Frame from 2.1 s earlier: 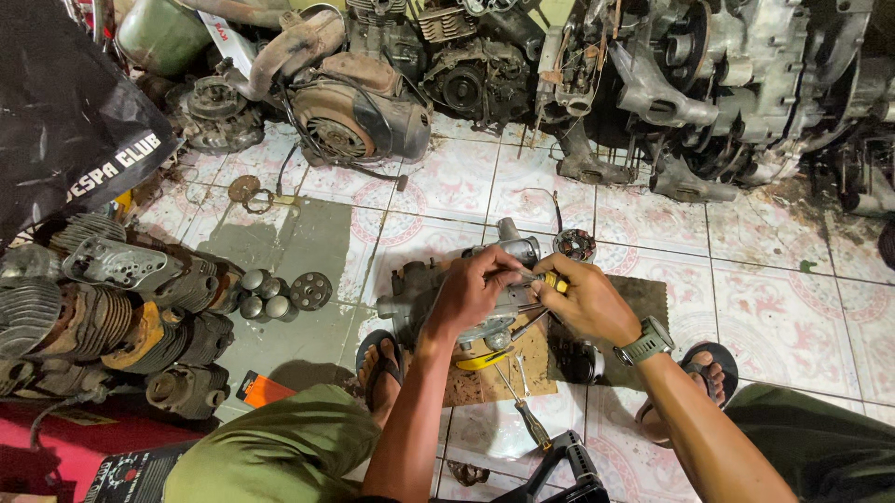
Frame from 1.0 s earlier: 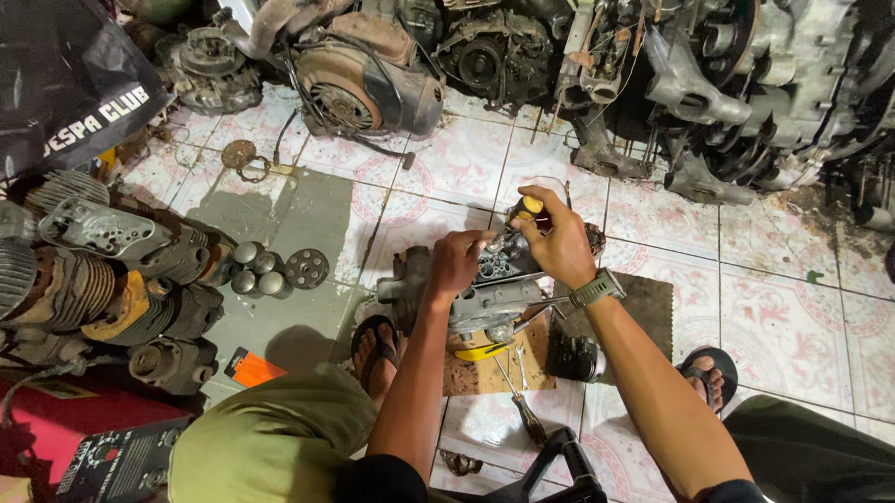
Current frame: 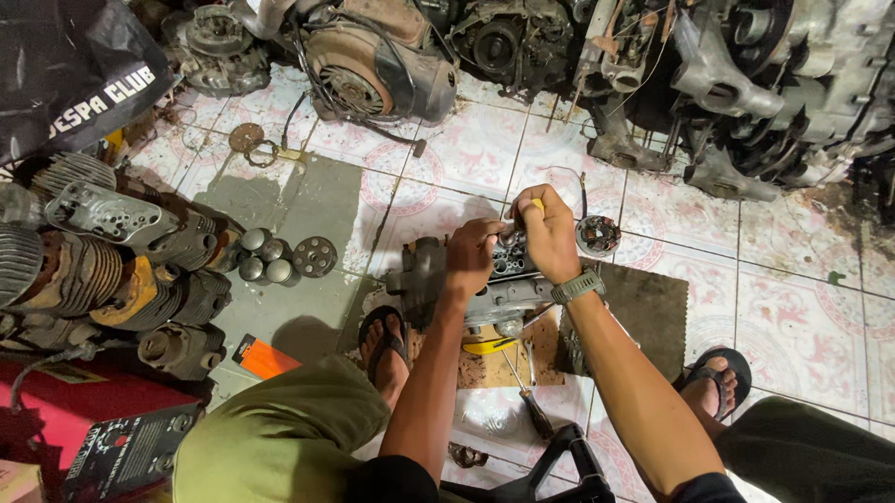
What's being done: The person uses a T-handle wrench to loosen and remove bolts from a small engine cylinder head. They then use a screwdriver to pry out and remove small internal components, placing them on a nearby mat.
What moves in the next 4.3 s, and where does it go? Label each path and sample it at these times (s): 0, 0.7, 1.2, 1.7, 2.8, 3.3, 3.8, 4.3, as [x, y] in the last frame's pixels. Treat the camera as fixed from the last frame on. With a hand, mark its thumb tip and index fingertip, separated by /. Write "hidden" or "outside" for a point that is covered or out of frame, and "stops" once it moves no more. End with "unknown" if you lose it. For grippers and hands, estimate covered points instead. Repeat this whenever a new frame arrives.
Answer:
yellow and black handled screwdriver: [531, 210] [511, 214] [535, 208] [533, 209] stops
right hand: [525, 201]/[517, 207] [527, 187]/[513, 208] [535, 197]/[541, 193] [522, 208]/[545, 196] [530, 214]/[534, 201] [527, 213]/[532, 203] [527, 210]/[523, 200] [533, 211]/[524, 193]

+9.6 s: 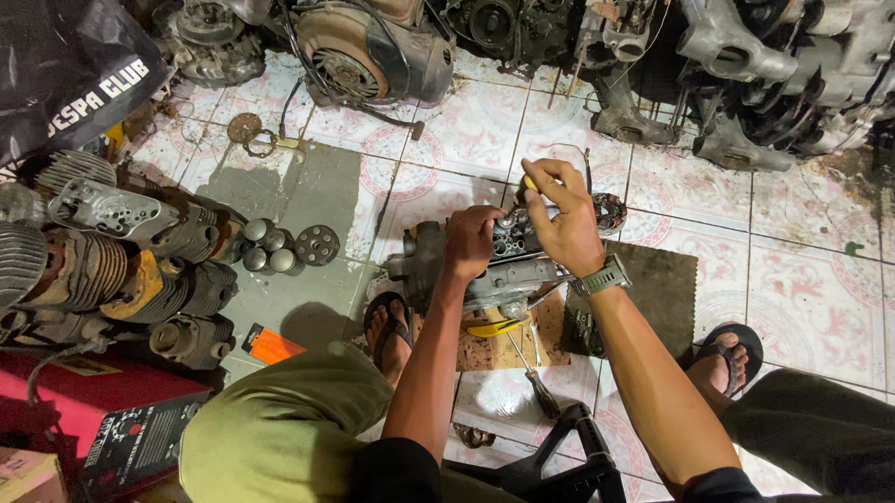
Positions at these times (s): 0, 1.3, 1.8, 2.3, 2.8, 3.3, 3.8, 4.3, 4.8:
left hand: [489, 217]/[505, 213] [491, 217]/[504, 213] [493, 218]/[503, 214] [498, 219]/[504, 215] [501, 218]/[506, 213] [505, 222]/[507, 211] stops

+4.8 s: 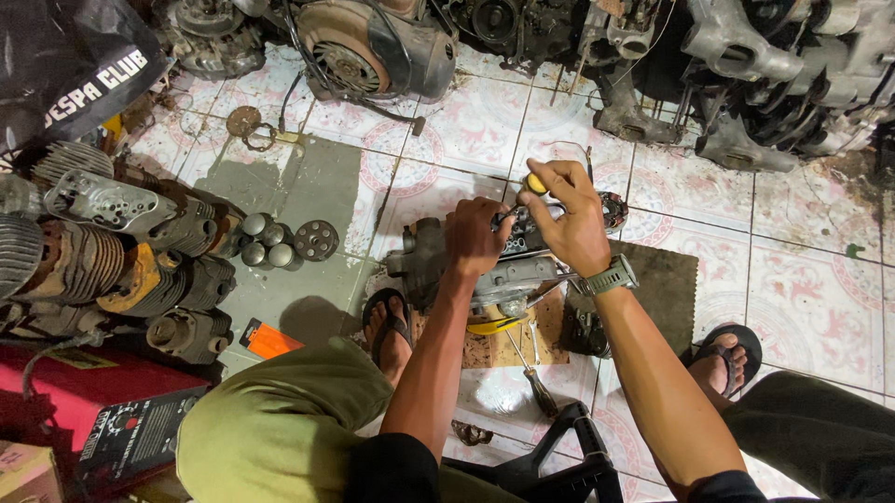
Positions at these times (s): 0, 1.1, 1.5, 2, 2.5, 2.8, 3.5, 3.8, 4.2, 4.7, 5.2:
yellow and black handled screwdriver: [533, 187] [534, 189] [533, 190] [533, 185] [533, 185] [532, 186] [587, 195] [640, 215] [680, 221] [654, 245] [583, 320]
left hand: [511, 218]/[505, 212] [508, 214]/[506, 212] [511, 216]/[507, 211] [511, 220]/[505, 213] [504, 211]/[509, 210] [506, 214]/[507, 211] [545, 202]/[546, 197] [605, 207]/[606, 202] [658, 210]/[652, 213] [617, 227]/[614, 229] [535, 211]/[539, 204]
right hand: [528, 193]/[529, 159] [531, 198]/[528, 160] [526, 198]/[528, 162] [526, 195]/[535, 150] [527, 198]/[535, 156] [535, 197]/[533, 157] [576, 203]/[577, 181] [613, 218]/[614, 199] [664, 216]/[668, 209] [636, 243]/[642, 240] [582, 328]/[590, 330]

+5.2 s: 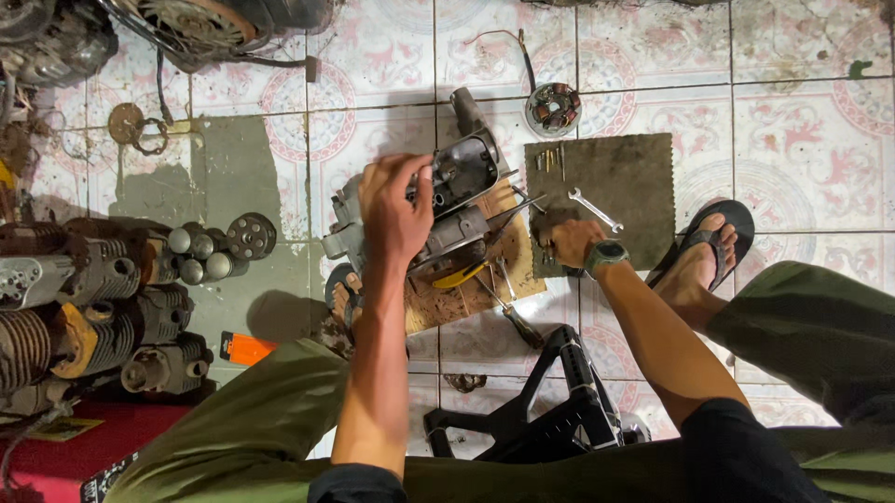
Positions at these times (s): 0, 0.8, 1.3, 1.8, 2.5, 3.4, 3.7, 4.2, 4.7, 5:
yellow and black handled screwdriver: [551, 243] [547, 221] [589, 152] [570, 154] [545, 252] [582, 161] [575, 151] [645, 134] [538, 122] [492, 143]
left hand: [424, 171]/[430, 159] [383, 179]/[391, 165] [368, 183]/[376, 166] [374, 193]/[379, 176] [373, 189]/[380, 175] [387, 179]/[390, 165] [386, 174]/[392, 163] [386, 182]/[390, 165] [361, 202]/[370, 180] [366, 204]/[370, 185]
right hand: [550, 252]/[560, 252] [544, 225]/[546, 216] [573, 145]/[582, 124] [559, 145]/[564, 120] [548, 252]/[553, 260] [572, 164]/[585, 165] [570, 153]/[579, 153] [614, 126]/[625, 127] [544, 86]/[535, 76] [495, 117]/[483, 109]

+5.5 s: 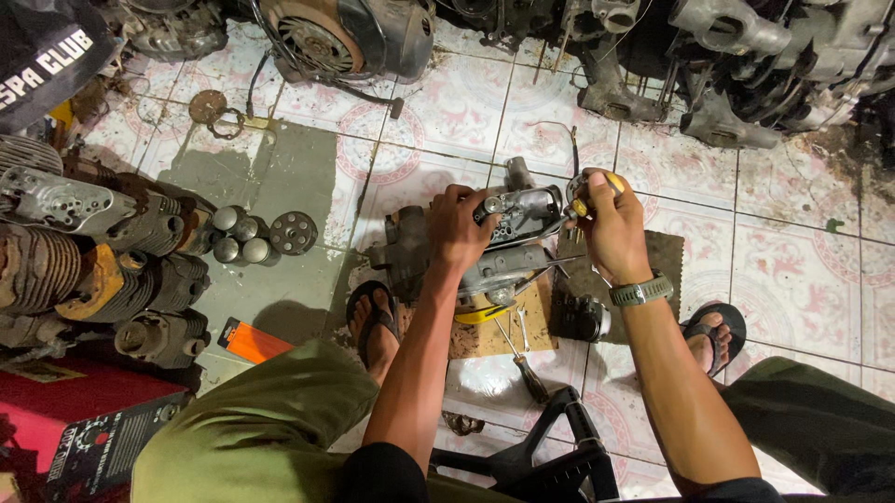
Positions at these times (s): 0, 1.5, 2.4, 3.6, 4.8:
yellow and black handled screwdriver: [585, 203] [550, 194] [546, 192] [545, 205] [529, 210]
right hand: [596, 176]/[584, 174] [542, 191]/[559, 180] [533, 185]/[553, 176] [547, 193]/[555, 205] [529, 216]/[538, 217]

